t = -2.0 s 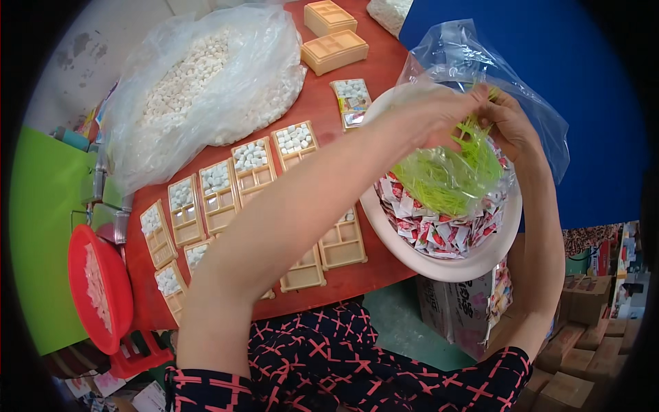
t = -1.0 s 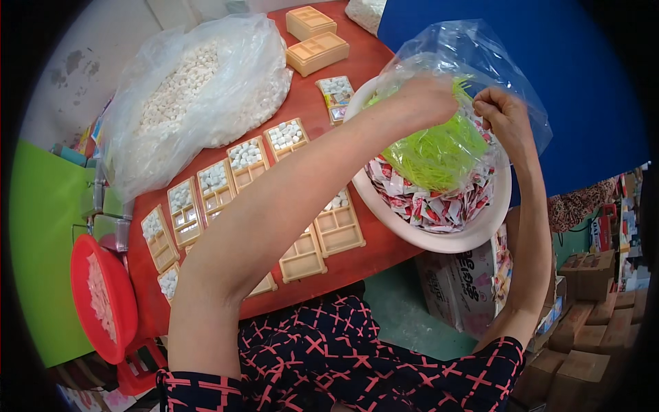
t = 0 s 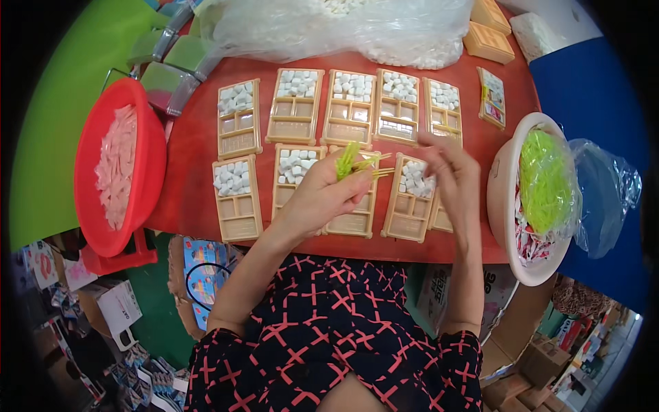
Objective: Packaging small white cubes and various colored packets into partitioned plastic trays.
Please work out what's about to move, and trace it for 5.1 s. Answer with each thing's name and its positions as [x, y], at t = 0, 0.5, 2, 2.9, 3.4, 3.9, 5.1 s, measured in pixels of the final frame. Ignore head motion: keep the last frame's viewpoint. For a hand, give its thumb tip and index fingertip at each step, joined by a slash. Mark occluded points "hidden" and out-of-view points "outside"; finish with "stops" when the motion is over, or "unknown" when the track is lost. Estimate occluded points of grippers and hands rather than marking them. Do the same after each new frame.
bunch of green sticks: [350, 162] [339, 156] [280, 157] [244, 170] [248, 195] [217, 255] [318, 244]
left hand: [369, 171]/[368, 177] [356, 164]/[356, 171] [289, 160]/[290, 158] [255, 172]/[261, 169] [254, 198]/[259, 200] [228, 255]/[233, 258] [328, 251]/[325, 244]
right hand: [434, 151]/[428, 141] [436, 136]/[435, 133] [306, 150]/[306, 147] [266, 131]/[266, 134] [250, 170]/[243, 166] [257, 221]/[251, 218] [338, 236]/[338, 232]

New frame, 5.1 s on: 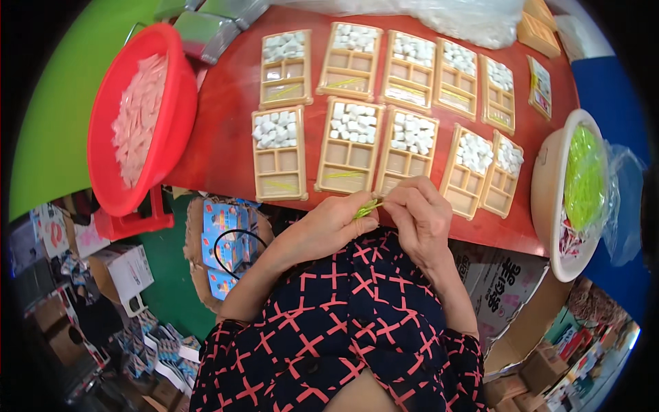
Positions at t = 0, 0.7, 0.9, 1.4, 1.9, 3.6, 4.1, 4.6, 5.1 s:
bunch of green sticks: [366, 210] [394, 218] [406, 214] [427, 204] [442, 197] hidden hidden hidden hidden
bunch of pink packets: hidden hidden hidden hidden hidden hidden hidden [114, 113] [225, 129]
left hand: [377, 217]/[373, 211] [409, 230]/[401, 221] [419, 227]/[410, 230] [441, 215]/[430, 219] [453, 211]/[447, 214] [522, 153]/[525, 143] [173, 122]/[171, 87] [124, 118]/[121, 100] [241, 118]/[243, 99]
right hand: [389, 203]/[390, 198] [413, 216]/[415, 214] [445, 221]/[447, 221] [459, 223]/[466, 220] [497, 211]/[499, 212] [575, 242]/[591, 232] [173, 64]/[168, 57] [133, 95]/[122, 78] [229, 92]/[219, 88]

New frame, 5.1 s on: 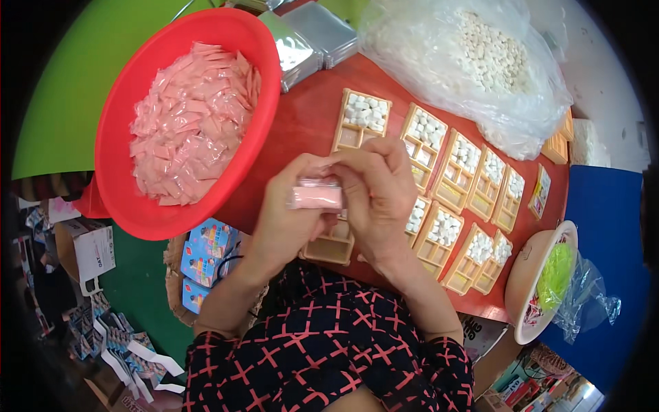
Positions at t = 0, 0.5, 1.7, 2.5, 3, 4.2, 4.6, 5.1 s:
bunch of pink packets: [317, 196] [337, 193] [379, 221] [360, 214] [395, 222] [434, 247] [448, 299] [446, 308]
pink packet: hidden [404, 164] [361, 158] stops
left hand: [330, 186]/[337, 167] [340, 179]/[347, 175] [389, 211]/[393, 206] [370, 202]/[371, 200] [404, 211]/[406, 206] [443, 242]/[443, 240] [462, 296]/[461, 296] [465, 298]/[461, 299]
right hand: [338, 162]/[335, 158] [420, 162]/[417, 158] [409, 219]/[407, 202] [423, 185]/[426, 178] [435, 237]/[436, 225] [486, 210]/[492, 205] [483, 287]/[487, 284] [472, 309]/[475, 308]

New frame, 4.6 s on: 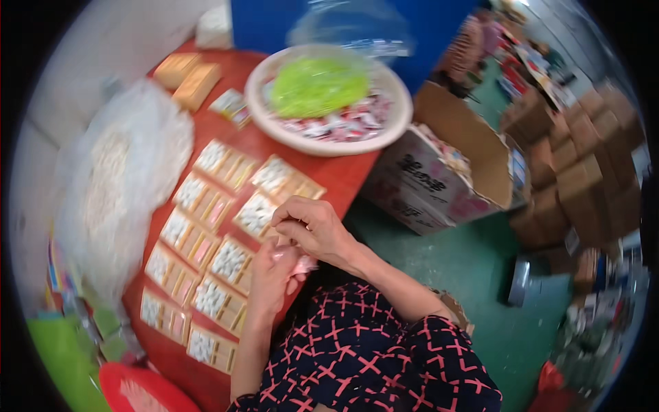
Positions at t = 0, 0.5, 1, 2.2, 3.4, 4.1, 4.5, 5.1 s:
bunch of pink packets: [299, 263] [319, 258] [293, 248] [252, 264] [279, 278] [263, 290] [250, 329] [254, 327]
pink packet: hidden hidden [301, 226] [243, 171] [237, 173] stops
pink packet: hidden hidden hidden hidden [301, 251] [289, 243] stops
pink packet: hidden hidden hidden hidden hidden [310, 226] [276, 262] [267, 283]
left hand: [299, 245]/[302, 243] [309, 235]/[312, 236] [286, 228]/[288, 231] [249, 253]/[245, 250] [293, 268]/[284, 263] [272, 278]/[269, 273] [250, 319]/[251, 316] [253, 320]/[249, 306]
right hand: [282, 226]/[279, 220] [321, 229]/[320, 225] [308, 214]/[305, 210] [246, 156]/[243, 153] [314, 241]/[310, 237] [319, 221]/[313, 213] [288, 258]/[280, 255] [274, 271]/[264, 271]

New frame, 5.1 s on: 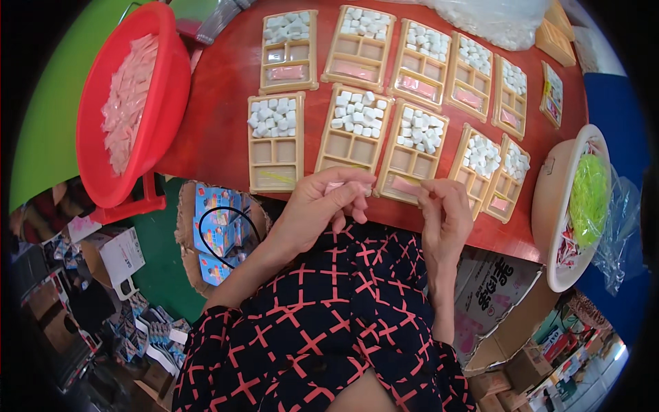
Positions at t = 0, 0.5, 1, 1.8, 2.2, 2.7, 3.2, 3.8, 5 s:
large bag of white cubes: [484, 15] [484, 15] [484, 15] [484, 15] [484, 15] outside outside outside outside
beige partitioned tray: [359, 47] [359, 47] [359, 47] [359, 47] [359, 46] [346, 43] stops
pink packet: hidden [282, 215] [279, 187] [277, 175] stops
left hand: [358, 187]/[366, 170] [272, 176]/[305, 164] [248, 199]/[236, 157] [261, 128]/[250, 114] [268, 70]/[261, 75] [254, 54]/[248, 56] outside [441, 31]/[444, 21] [554, 222]/[556, 218]
right hand: [426, 194]/[426, 184] [361, 176]/[364, 171] [292, 188]/[292, 184] [407, 67]/[410, 49] [390, 69]/[394, 64] [419, 18]/[425, 4] outside [559, 264]/[563, 267] [549, 254]/[559, 239]

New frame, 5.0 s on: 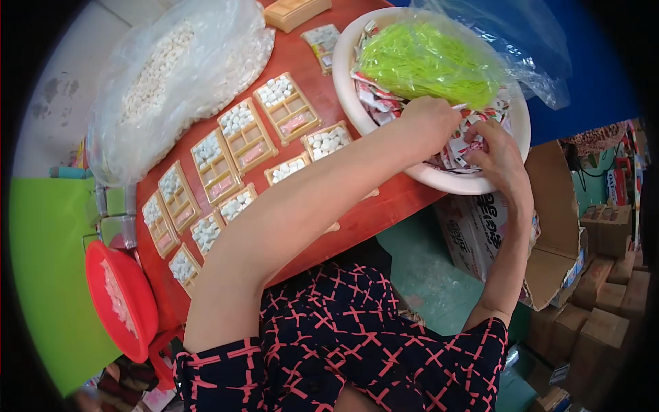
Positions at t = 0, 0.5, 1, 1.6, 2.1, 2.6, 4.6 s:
bunch of strawberry sachets: [453, 129] [430, 107] [430, 105] [244, 231] [234, 221] [235, 221] [203, 286]
strawberry sachet: hidden hidden [482, 124] [308, 144] [305, 121] [293, 127] [293, 127]
strawberry sachet: hidden hidden hidden [258, 221] [235, 209] [239, 210] [230, 169]
left hand: [442, 131]/[444, 125] [441, 108]/[442, 98] [448, 99]/[445, 86] [251, 232]/[243, 219] [243, 215]/[239, 203] [246, 216]/[241, 207] [205, 277]/[199, 269]
right hand: [475, 160]/[469, 135] [460, 150]/[461, 136] [482, 124]/[485, 114] [324, 136]/[320, 134] [322, 117]/[313, 114] [259, 205]/[253, 195] [201, 198]/[194, 197]

